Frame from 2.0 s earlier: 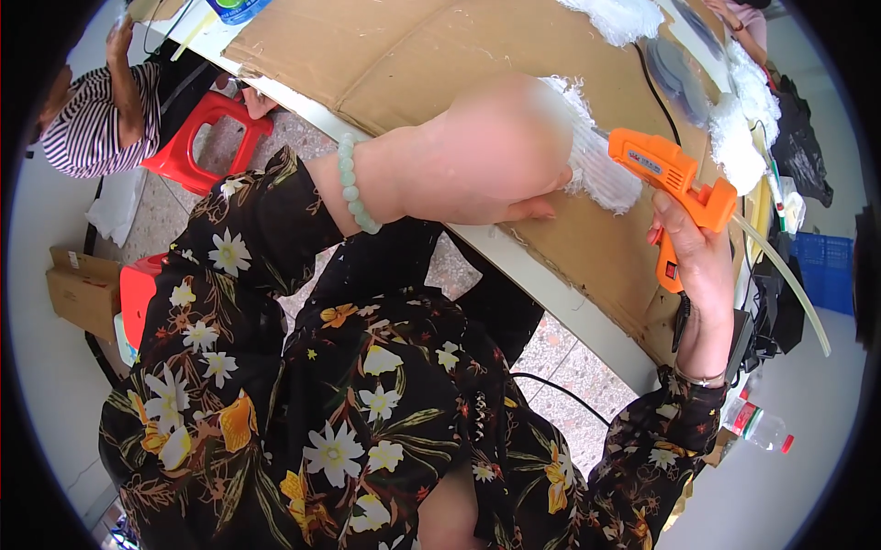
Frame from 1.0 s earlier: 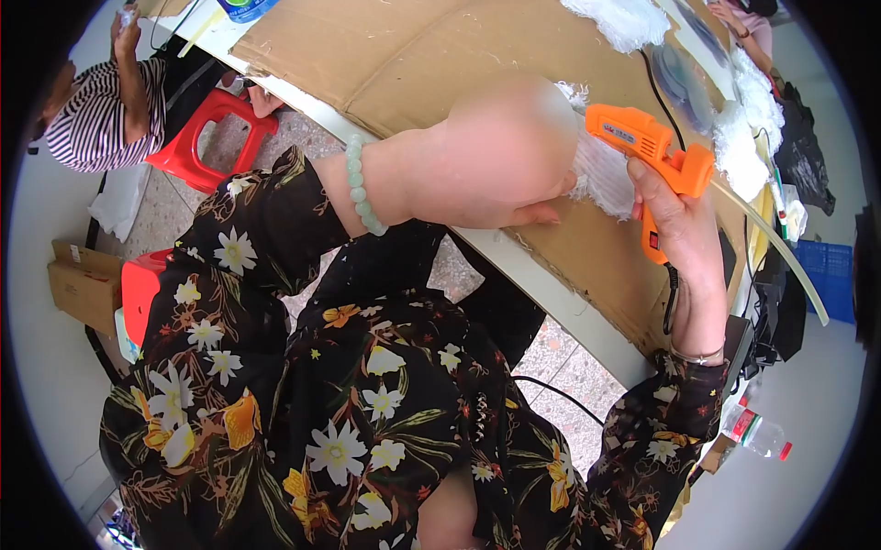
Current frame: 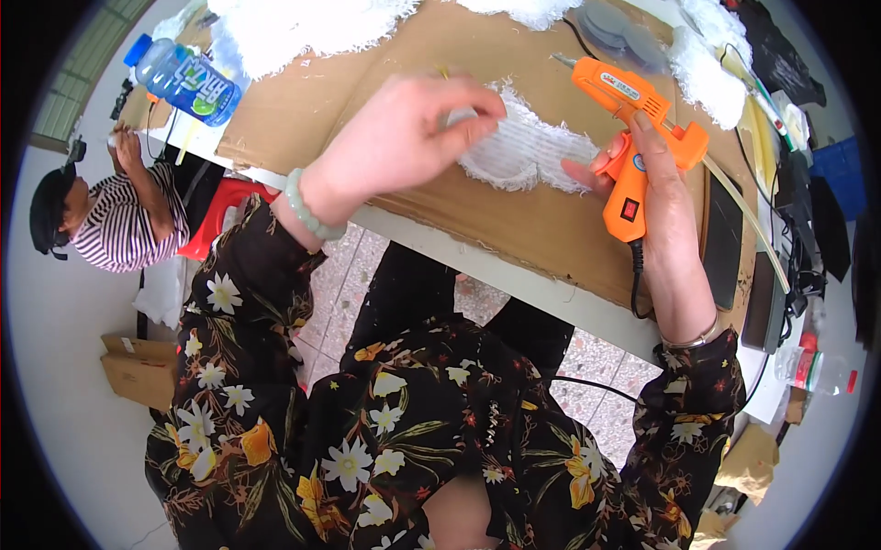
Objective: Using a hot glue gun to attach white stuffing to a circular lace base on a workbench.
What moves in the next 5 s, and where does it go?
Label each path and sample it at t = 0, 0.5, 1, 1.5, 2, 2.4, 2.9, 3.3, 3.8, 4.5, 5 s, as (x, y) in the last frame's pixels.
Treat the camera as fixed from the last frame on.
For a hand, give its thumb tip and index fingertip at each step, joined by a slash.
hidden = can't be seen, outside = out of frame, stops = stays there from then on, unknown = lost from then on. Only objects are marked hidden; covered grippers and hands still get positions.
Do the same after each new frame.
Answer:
orange hot glue gun: (637, 117) (646, 120) (654, 130) (648, 125) (647, 123) (647, 121) (636, 162) (620, 157) (626, 165) (653, 179) (669, 185)
left hand: (489, 125)/(493, 113) (502, 89)/(506, 87) (435, 81)/(455, 71) (491, 114)/(528, 93) (486, 142)/(527, 121) (452, 84)/(456, 73) (481, 109)/(516, 99) (476, 109)/(519, 101) (481, 109)/(518, 101) stops
right hand: (644, 116)/(620, 140) (650, 118)/(621, 120) (659, 130)/(630, 138) (654, 124)/(622, 134) (651, 119)/(619, 122) (653, 123)/(624, 129) (624, 173)/(617, 174) (602, 172)/(601, 173) (607, 181)/(604, 177) (640, 193)/(640, 191) (657, 201)/(661, 202)

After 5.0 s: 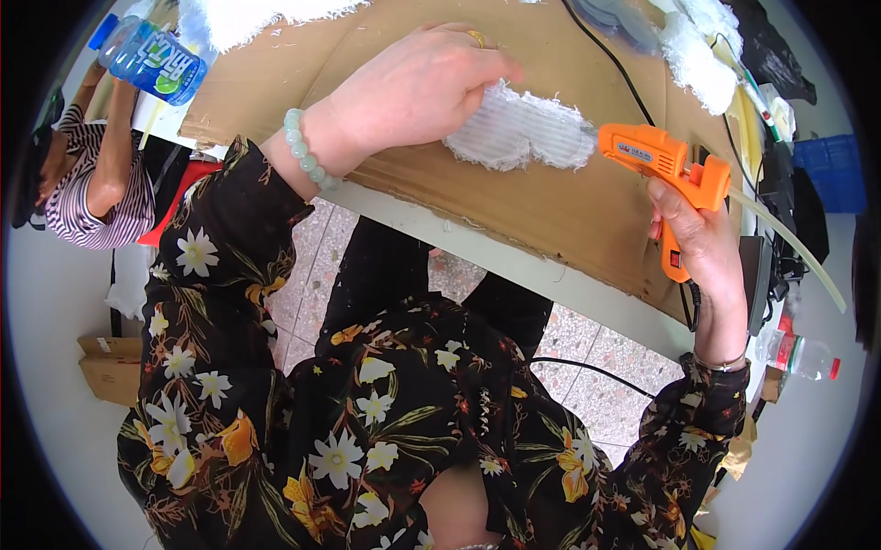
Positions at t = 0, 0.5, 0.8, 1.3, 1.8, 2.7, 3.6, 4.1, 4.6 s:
orange hot glue gun: (665, 166) (658, 160) (642, 149) (673, 151) (642, 150) (712, 156) (703, 158) (671, 167) (649, 169)
left hand: (478, 76)/(512, 74) (514, 108)/(551, 79) (509, 114)/(549, 80) (503, 111)/(528, 85) (500, 108)/(520, 90) (503, 117)/(527, 109) (491, 114)/(556, 113) (487, 108)/(538, 92) (495, 108)/(530, 100)
right hand: (653, 182)/(655, 183) (644, 177)/(642, 174) (623, 165)/(621, 162) (666, 161)/(654, 170) (632, 164)/(622, 164) (727, 168)/(697, 190) (717, 165)/(685, 191) (677, 177)/(654, 191) (634, 187)/(635, 184)

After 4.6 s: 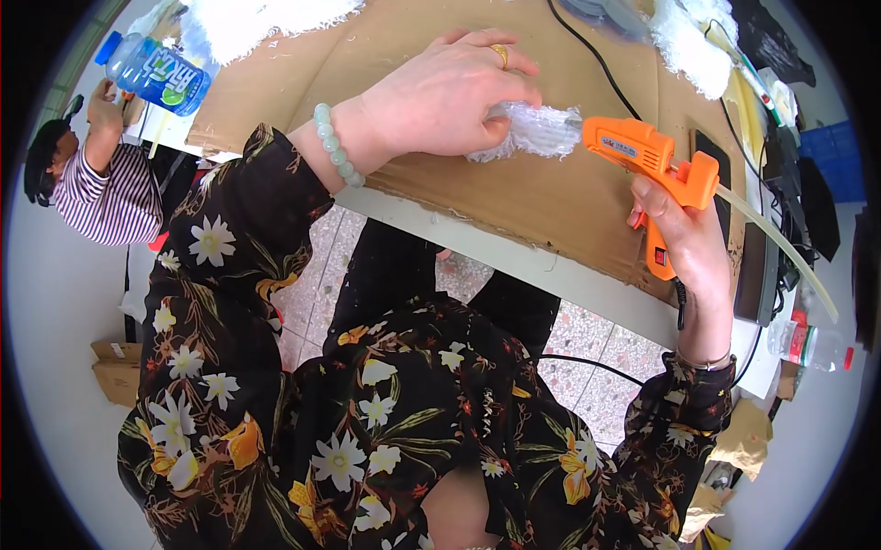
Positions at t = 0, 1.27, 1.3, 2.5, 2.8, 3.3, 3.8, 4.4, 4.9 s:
orange hot glue gun: (651, 164) (648, 176) (648, 176) (614, 152) (633, 156) (646, 165) (652, 155) (652, 165) (629, 159)
left hand: (493, 106)/(529, 97) (498, 105)/(535, 71) (498, 106)/(535, 70) (493, 111)/(530, 63) (490, 110)/(526, 63) (493, 111)/(535, 68) (494, 112)/(535, 73) (493, 110)/(532, 73) (492, 108)/(533, 65)
right hand: (636, 182)/(639, 180) (642, 199)/(642, 195) (640, 198)/(641, 194) (601, 178)/(603, 171) (622, 187)/(623, 177) (639, 191)/(638, 185) (639, 178)/(638, 172) (643, 187)/(645, 184) (621, 183)/(624, 175)

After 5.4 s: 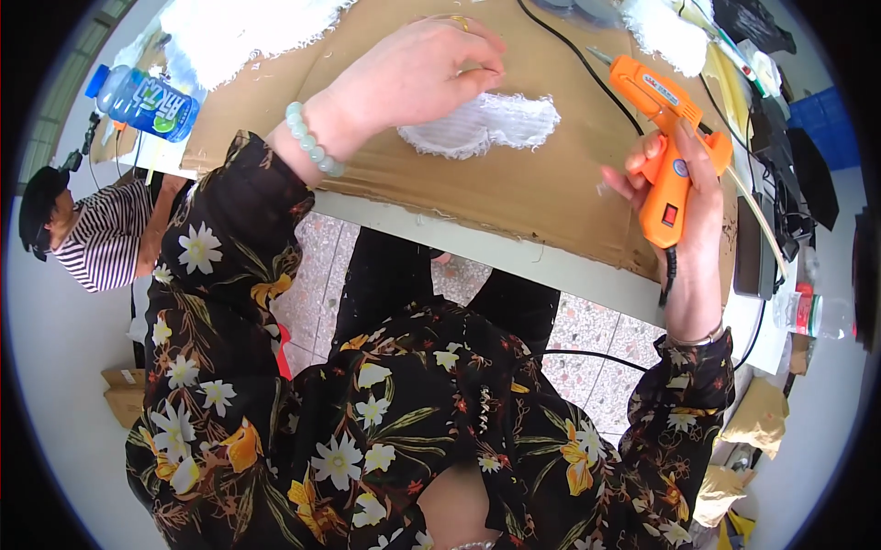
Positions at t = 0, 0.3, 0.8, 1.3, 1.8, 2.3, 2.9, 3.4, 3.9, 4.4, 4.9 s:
orange hot glue gun: (672, 121) (673, 111) (674, 155) (634, 175) (636, 177) (658, 198) (718, 206) (705, 198) (708, 196) (696, 193) (595, 94)
white fluffy fabric piece: (476, 122) (478, 123) (474, 128) (477, 136) (477, 146) (475, 143) (466, 144) (453, 143) (446, 145) (473, 136) (459, 126)
left hand: (483, 79)/(496, 72) (524, 89)/(545, 90) (524, 92)/(536, 93) (538, 101)/(544, 103) (538, 110)/(546, 113) (534, 106)/(545, 110) (525, 121)/(520, 111) (496, 106)/(521, 115) (482, 123)/(497, 117) (494, 146)/(510, 130) (468, 150)/(461, 145)
right hand: (684, 125)/(656, 145) (682, 110)/(650, 123) (676, 176)/(650, 168) (612, 205)/(613, 185) (613, 205)/(618, 194) (649, 223)/(639, 214) (736, 223)/(702, 248) (723, 213)/(687, 240) (728, 214)/(693, 235) (714, 210)/(679, 230) (602, 87)/(567, 88)

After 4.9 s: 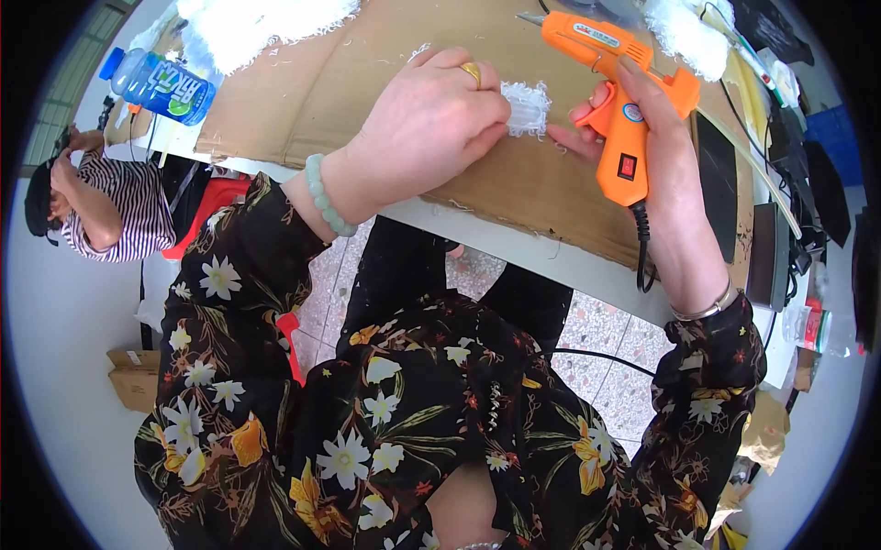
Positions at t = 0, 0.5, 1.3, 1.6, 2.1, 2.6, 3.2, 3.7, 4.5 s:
orange hot glue gun: (622, 74) (600, 54) (577, 35) (564, 14) (568, 18) (591, 29) (580, 30) (587, 29) (583, 108)
white fluffy fabric piece: (485, 104) (478, 96) (472, 89) (452, 71) (452, 69) (480, 66) (460, 72) (459, 70) (497, 105)
left hand: (494, 128)/(488, 122) (476, 104)/(467, 106) (467, 87)/(479, 49) (493, 84)/(495, 28) (482, 70)/(488, 24) (491, 112)/(482, 88) (430, 62)/(415, 29) (426, 109)/(425, 103) (453, 65)/(449, 59)
right hand: (630, 66)/(594, 69) (605, 49)/(571, 58) (573, 26)/(548, 43) (561, 9)/(538, 20) (566, 10)/(540, 17) (592, 20)/(568, 29) (579, 27)/(555, 41) (593, 28)/(571, 43) (576, 126)/(566, 126)

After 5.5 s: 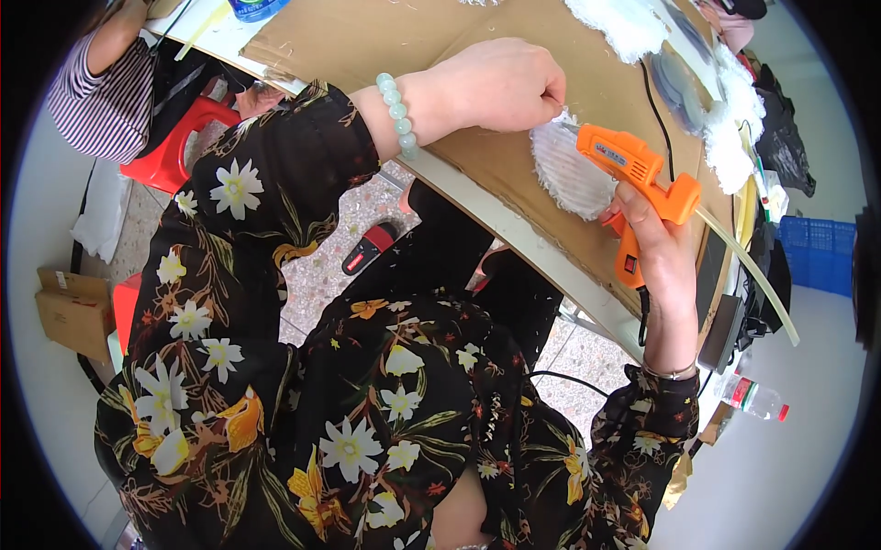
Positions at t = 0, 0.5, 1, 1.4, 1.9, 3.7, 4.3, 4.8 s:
orange hot glue gun: (639, 175) (638, 178) (629, 178) (625, 188) (638, 195) (622, 194) (621, 204) (625, 211)
right hand: (626, 189)/(617, 179) (621, 190)/(616, 192) (614, 192)/(612, 197) (613, 204)/(610, 205) (632, 209)/(622, 221) (606, 207)/(604, 209) (605, 220)/(603, 218) (610, 233)/(611, 219)

